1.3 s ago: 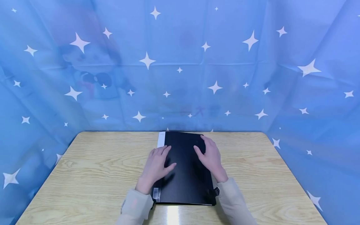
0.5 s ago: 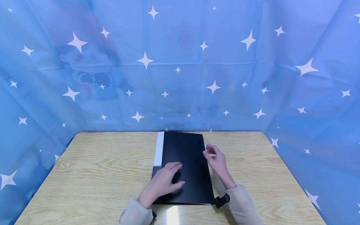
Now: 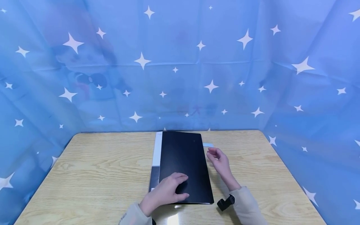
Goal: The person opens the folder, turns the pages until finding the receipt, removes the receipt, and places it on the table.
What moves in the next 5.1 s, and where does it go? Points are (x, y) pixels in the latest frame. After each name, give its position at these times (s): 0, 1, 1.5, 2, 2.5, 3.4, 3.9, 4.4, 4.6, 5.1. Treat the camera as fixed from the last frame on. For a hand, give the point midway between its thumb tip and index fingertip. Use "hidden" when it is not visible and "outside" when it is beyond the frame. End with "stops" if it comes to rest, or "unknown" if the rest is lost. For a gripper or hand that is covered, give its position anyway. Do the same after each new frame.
black folder: (181, 166) (181, 166) (181, 166) (182, 164) (181, 162) (176, 159) (167, 154) (153, 162) (149, 162) (147, 164)
left hand: (192, 186) (194, 194) (193, 195) (192, 193) (189, 190) (178, 186) (165, 184) (150, 183) (145, 183) (133, 185)
right hand: (212, 152) (215, 154) (215, 155) (217, 152) (212, 155) (201, 162) (201, 163) stops

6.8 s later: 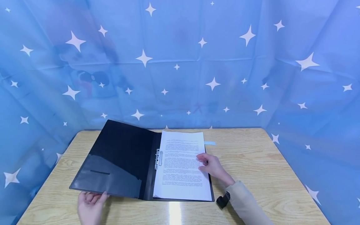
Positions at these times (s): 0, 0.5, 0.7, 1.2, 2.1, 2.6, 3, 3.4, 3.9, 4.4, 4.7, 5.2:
black folder: (145, 162) (146, 163) (146, 163) (148, 163) (151, 165) (152, 166) (155, 164) stops
left hand: (104, 190) (84, 197) (83, 195) (84, 197) (92, 202) (94, 204) (97, 201) (98, 200) (101, 194) stops

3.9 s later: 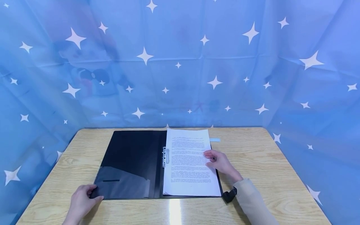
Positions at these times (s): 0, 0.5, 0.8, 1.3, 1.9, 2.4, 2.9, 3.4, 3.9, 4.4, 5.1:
right hand: (210, 159) (210, 159) (210, 155) (214, 135) (213, 135) (213, 134) (212, 135) (212, 139) (210, 140) (209, 143) (206, 145)

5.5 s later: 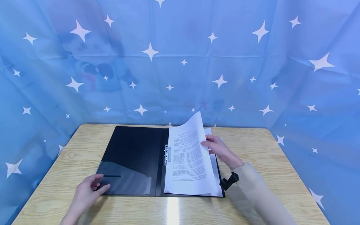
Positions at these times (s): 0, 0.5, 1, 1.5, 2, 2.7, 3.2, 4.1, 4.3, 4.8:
printed white page: (188, 154) (186, 153) (181, 152) (177, 150) (170, 151) (164, 155) (160, 156) (153, 154) (152, 155) (150, 157)
left hand: (110, 181) (122, 177) (136, 172) (147, 166) (159, 165) (157, 171) (149, 170) (137, 168) (134, 168) (130, 169)
right hand: (205, 143) (199, 139) (190, 136) (181, 134) (172, 136) (163, 139) (161, 140) (175, 146) (179, 146) (190, 146)

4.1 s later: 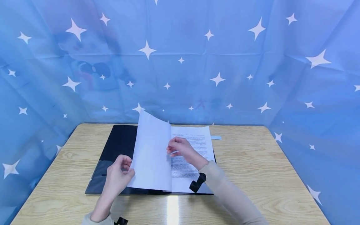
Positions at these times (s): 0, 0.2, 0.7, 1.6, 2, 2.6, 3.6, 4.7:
printed white page: (188, 165) (188, 165) (188, 165) (188, 165) (188, 165) (188, 165) (192, 158) (192, 157)
left hand: (135, 167) (131, 167) (128, 168) (129, 175) stops
right hand: (173, 145) (177, 145) (188, 145) (194, 145) (195, 145) (205, 135) (213, 122) (212, 129)

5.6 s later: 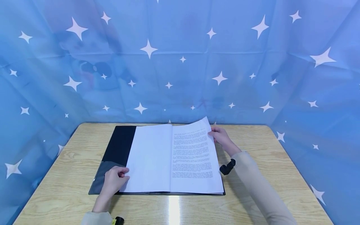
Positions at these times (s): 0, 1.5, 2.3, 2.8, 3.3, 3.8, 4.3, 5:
printed white page: (193, 156) (189, 153) (182, 151) (177, 149) (169, 153) (162, 155) (159, 156) (157, 156)
left hand: (132, 175) (132, 175) (132, 175) (132, 175) (134, 173) (135, 168) (141, 163) (142, 167)
right hand: (214, 132) (202, 134) (189, 130) (182, 128) (173, 130) (166, 131) (162, 132) (158, 134)

